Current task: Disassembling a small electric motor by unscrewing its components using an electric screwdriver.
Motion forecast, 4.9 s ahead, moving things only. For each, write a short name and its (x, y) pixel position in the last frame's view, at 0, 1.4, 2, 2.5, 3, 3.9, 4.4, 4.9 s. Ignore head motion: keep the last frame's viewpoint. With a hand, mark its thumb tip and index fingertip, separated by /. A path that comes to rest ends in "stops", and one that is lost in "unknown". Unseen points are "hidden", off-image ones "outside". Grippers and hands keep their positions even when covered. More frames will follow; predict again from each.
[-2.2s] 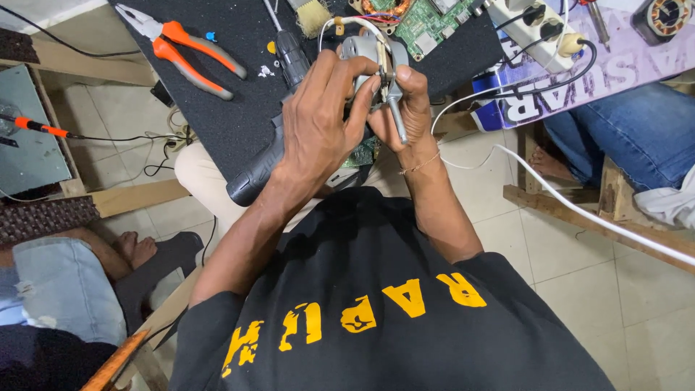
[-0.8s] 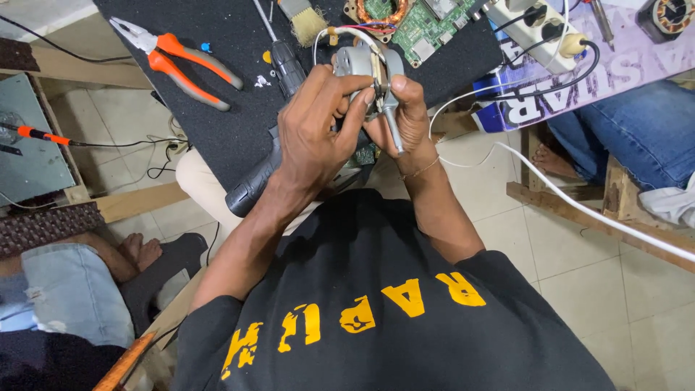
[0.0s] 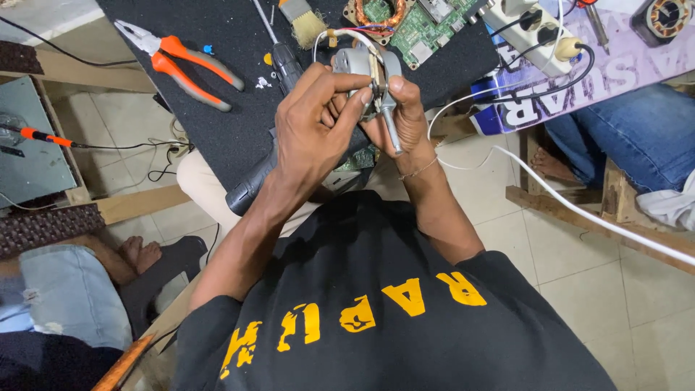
right hand: (391, 80)/(357, 51) (391, 80)/(352, 58) (389, 82)/(350, 59) (391, 80)/(353, 60) (391, 80)/(353, 62) (392, 80)/(348, 64) (392, 80)/(352, 61) (391, 79)/(353, 60)

